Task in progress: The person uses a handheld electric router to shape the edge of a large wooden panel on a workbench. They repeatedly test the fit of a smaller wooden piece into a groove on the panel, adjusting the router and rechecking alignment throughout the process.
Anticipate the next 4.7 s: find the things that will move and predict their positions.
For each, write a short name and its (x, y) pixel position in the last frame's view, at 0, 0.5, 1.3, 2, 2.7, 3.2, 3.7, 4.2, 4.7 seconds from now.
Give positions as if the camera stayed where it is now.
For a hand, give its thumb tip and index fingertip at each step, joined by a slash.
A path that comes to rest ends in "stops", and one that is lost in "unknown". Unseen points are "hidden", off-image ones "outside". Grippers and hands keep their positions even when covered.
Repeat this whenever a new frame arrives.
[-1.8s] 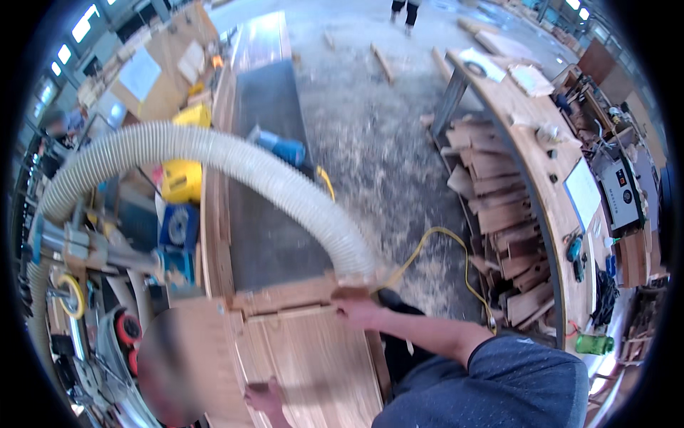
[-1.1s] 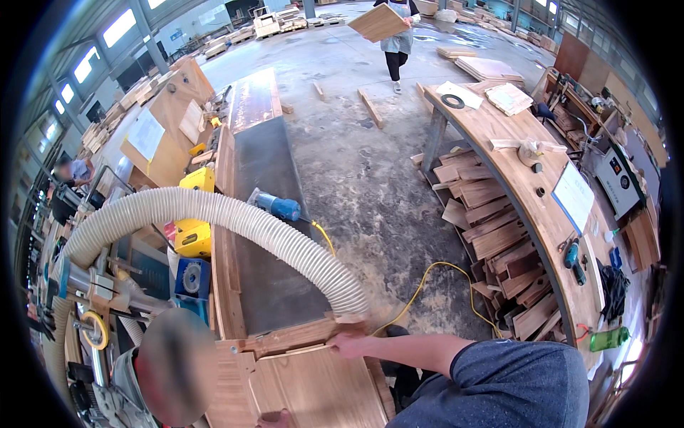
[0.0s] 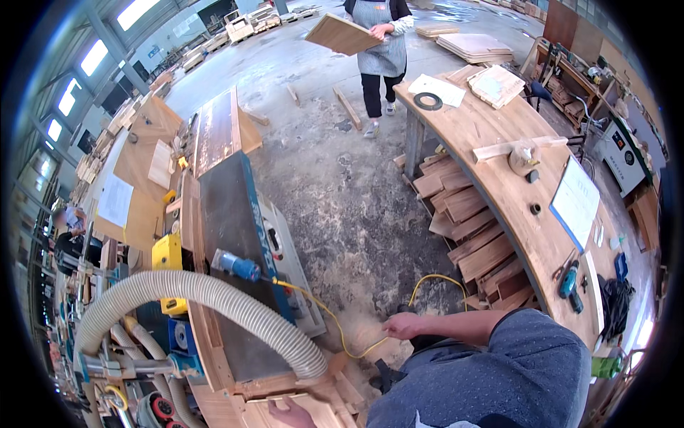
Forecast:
rectangular veneered wooden panel: (343, 35) (343, 35) (343, 35) (343, 35) (230, 96) (218, 89) (210, 91) (210, 94) (223, 101)
large wooden panel with notched corners: (294, 414) (255, 410) stops
left hand: (285, 397)/(267, 401) (325, 301)/(314, 295) (299, 197)/(293, 196) (264, 180)/(277, 190) (234, 174)/(243, 168) (223, 175)/(225, 170) (217, 173)/(217, 174) (208, 162)/(209, 168) (229, 117)/(229, 124)
right hand: (387, 334)/(385, 331) (417, 267)/(414, 265) (382, 197)/(382, 197) (307, 153)/(310, 159) (237, 108)/(242, 95) (222, 112)/(219, 106) (207, 117)/(205, 111) (215, 117)/(213, 107) (236, 112)/(234, 107)

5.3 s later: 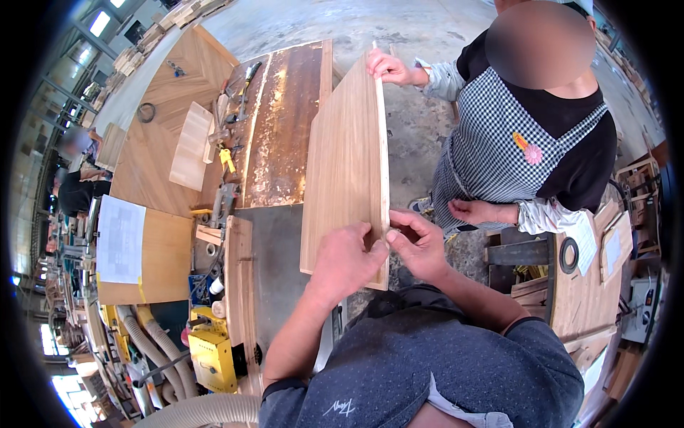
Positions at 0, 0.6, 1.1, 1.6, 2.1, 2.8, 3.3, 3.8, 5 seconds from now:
rectangular veneered wooden panel: (347, 166) (342, 193) (337, 206) (308, 200) (228, 232) (225, 234) (253, 191) (328, 179) (335, 213)
left hand: (380, 245)/(366, 230) (396, 290)/(389, 249) (365, 291)/(358, 264) (348, 281)/(326, 256) (255, 296)/(241, 288) (263, 297)/(251, 291) (313, 274)/(294, 258) (356, 236)/(320, 216) (366, 290)/(337, 277)
right hand: (388, 237)/(387, 215) (411, 237)/(402, 230) (426, 233)/(420, 232) (382, 235)/(370, 223) (324, 291)/(313, 270) (332, 290)/(320, 273) (328, 214)/(313, 208) (421, 214)/(414, 219) (417, 223)/(412, 224)

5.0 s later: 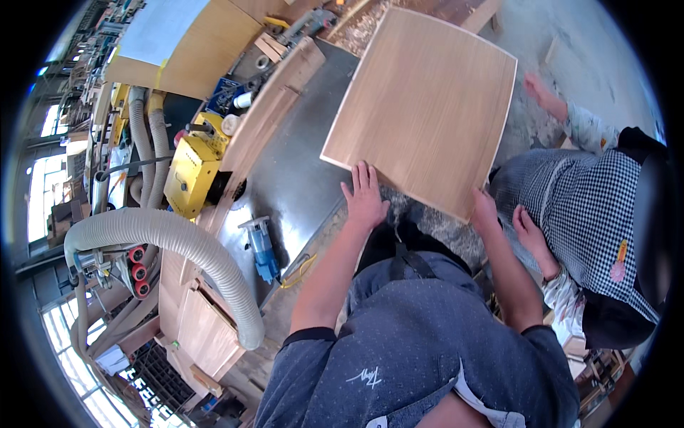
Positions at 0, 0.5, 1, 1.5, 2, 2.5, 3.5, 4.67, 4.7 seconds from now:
rectangular veneered wooden panel: (422, 112) (413, 109) (403, 107) (418, 110) stops
left hand: (385, 200)/(369, 168) (327, 237)/(312, 220) (281, 254)/(249, 247) (297, 257)/(280, 245) (354, 281)/(349, 268) (366, 297)/(362, 285) (373, 311)/(367, 301) (321, 352)/(317, 347) (322, 353)/(317, 348)
right hand: (473, 184)/(467, 181) (480, 187)/(476, 185) (509, 195)/(487, 190) (422, 244)/(420, 243) (447, 270)/(448, 278) (455, 279)/(453, 284) (456, 270)/(456, 274) (362, 289)/(368, 288) (358, 287)/(363, 285)

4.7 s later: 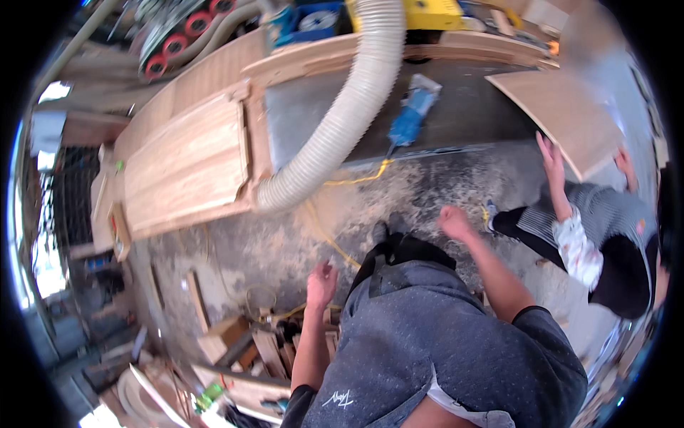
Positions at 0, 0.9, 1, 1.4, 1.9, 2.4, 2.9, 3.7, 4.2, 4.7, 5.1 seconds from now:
large wooden panel with notched corners: (184, 166) (184, 166) (184, 166) (184, 166) (184, 166) (190, 158) (197, 163) (209, 162) stops
left hand: (335, 269)/(328, 260) (252, 265)/(250, 257) (240, 258)/(238, 251) (216, 235)/(213, 227) (204, 192)/(197, 174) (228, 160)/(231, 137) (245, 143)/(257, 118) (243, 145)/(257, 125) (242, 146)/(255, 123) (242, 147)/(254, 124) (250, 144)/(261, 124)
right hand: (440, 220)/(448, 221) (266, 232)/(273, 230) (254, 235)/(261, 232) (232, 211)/(239, 205) (267, 176)/(284, 164) (260, 175)/(274, 169) (248, 173)/(259, 168) (246, 178)/(260, 176) (247, 174)/(259, 171) stops

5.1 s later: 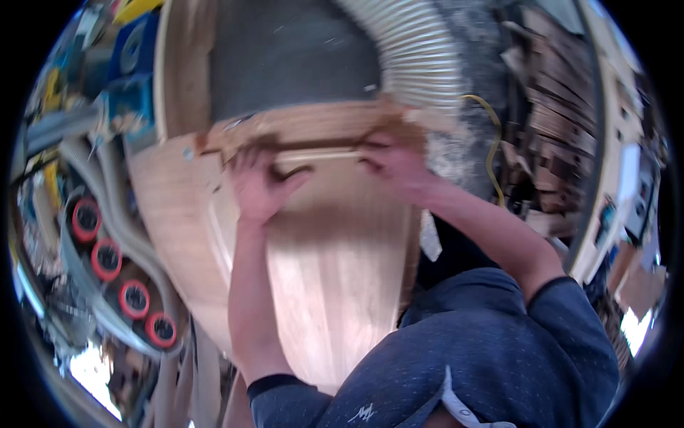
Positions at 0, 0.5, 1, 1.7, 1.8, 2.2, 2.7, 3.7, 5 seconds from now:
large wooden panel with notched corners: (326, 257) (344, 255) (315, 219) stops
left hand: (307, 176)/(275, 156) (319, 184)/(272, 164) (399, 212)/(361, 187) (495, 197)/(487, 180) (493, 197)/(484, 179) (468, 203)/(457, 186) (479, 158)/(465, 146) (510, 94)/(493, 91) (295, 176)/(278, 166)
right hand: (362, 170)/(358, 160) (351, 170)/(348, 150) (511, 200)/(510, 189) (572, 232)/(580, 225) (571, 233)/(579, 225) (570, 237)/(579, 227) (587, 196)/(584, 198) (601, 38)/(599, 39) (354, 146)/(354, 144)

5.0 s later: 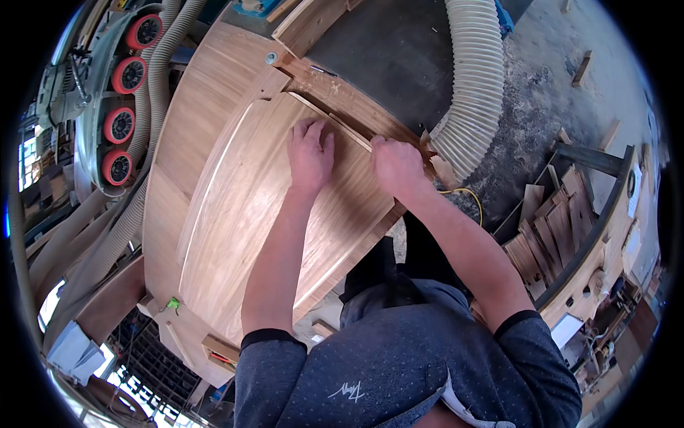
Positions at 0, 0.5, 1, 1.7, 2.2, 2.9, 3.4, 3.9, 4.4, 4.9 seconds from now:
large wooden panel with notched corners: (283, 214) (283, 214) (283, 214) (283, 214) (283, 214) (288, 207) (291, 206) (296, 205) (312, 204) (306, 205)
thin wooden strip: (353, 127) (352, 124) (350, 125) (349, 132) (355, 135) (375, 128) (375, 128) (375, 128) (360, 140) (337, 140)
left hand: (329, 137)/(325, 121) (338, 128)/(334, 112) (334, 135)/(331, 114) (342, 130)/(339, 124) (342, 130)/(338, 123) (268, 136)/(227, 122) (266, 130)/(229, 119) (265, 125)/(229, 116) (362, 173)/(346, 128) (315, 151)/(275, 109)
right hand: (382, 152)/(383, 152) (381, 160)/(380, 157) (379, 168)/(378, 163) (380, 165)/(385, 161) (383, 171)/(396, 164) (371, 240)/(385, 198) (373, 236)/(383, 193) (372, 231)/(382, 189) (376, 201)/(388, 171) (383, 217)/(390, 210)

